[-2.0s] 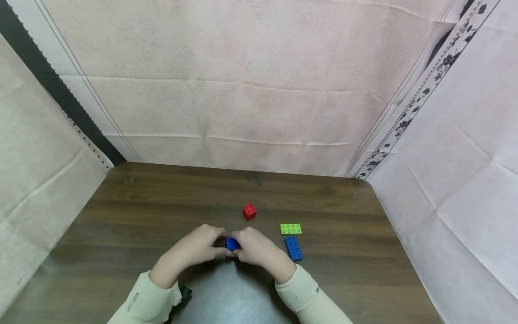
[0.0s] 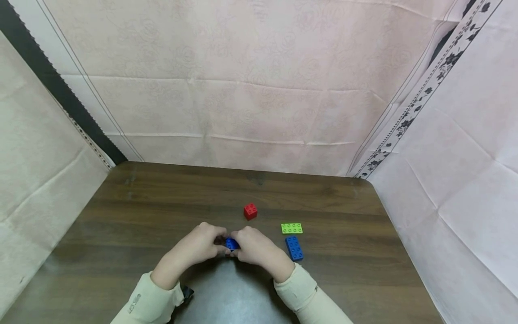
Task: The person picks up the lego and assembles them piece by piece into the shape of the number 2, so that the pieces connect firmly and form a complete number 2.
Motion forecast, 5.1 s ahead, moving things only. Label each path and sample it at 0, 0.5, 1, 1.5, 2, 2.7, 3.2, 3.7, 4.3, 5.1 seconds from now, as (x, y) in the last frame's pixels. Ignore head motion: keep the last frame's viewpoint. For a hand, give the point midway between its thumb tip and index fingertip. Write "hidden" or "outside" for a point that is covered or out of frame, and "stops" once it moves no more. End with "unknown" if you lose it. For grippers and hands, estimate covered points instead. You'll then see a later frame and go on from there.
blue long lego plate: (295, 248) (295, 248) (295, 248) (295, 248) (295, 248) (295, 248) (291, 248) (288, 249) (288, 245) (282, 242)
right hand: (230, 250) (230, 250) (230, 249) (234, 246) (262, 232) (293, 235) (292, 240) (281, 244) (286, 248) (279, 245)

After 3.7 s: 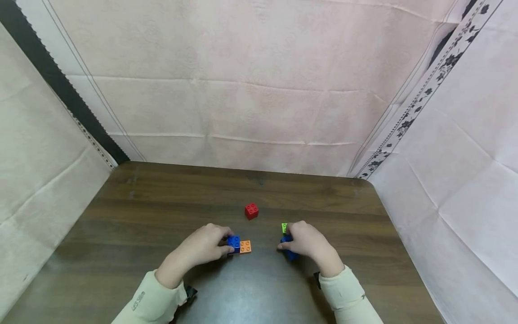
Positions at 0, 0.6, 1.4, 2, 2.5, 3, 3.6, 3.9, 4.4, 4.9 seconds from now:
blue long lego plate: (289, 248) (289, 244) (283, 241) (277, 242) (272, 240) (264, 240) (254, 242) (250, 243) (246, 244) (242, 243)
right hand: (282, 243) (287, 247) (280, 244) (273, 244) (268, 243) (258, 243) (248, 246) (245, 247) (241, 247) (238, 247)

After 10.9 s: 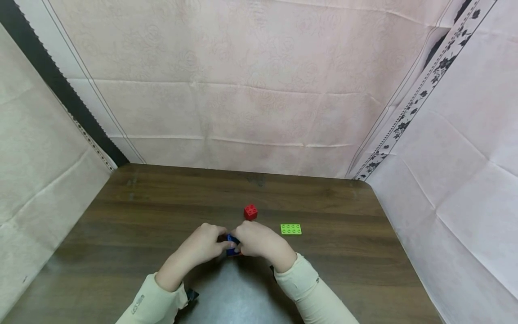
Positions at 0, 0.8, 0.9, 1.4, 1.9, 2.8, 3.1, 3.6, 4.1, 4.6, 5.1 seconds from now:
right hand: (236, 247) (237, 247) (237, 247) (238, 247) (238, 248) (237, 249) (236, 248) (236, 236) (246, 214) stops

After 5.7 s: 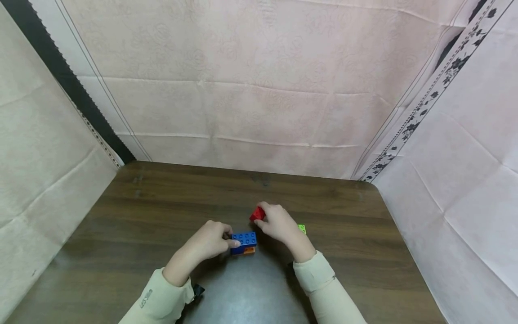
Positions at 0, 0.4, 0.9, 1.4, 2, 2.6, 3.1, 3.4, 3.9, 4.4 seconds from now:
red square lego brick: (257, 214) (257, 219) (258, 222) (253, 230) (252, 232) stops
right hand: (254, 214) (251, 220) (253, 224) (248, 231) (246, 233) stops

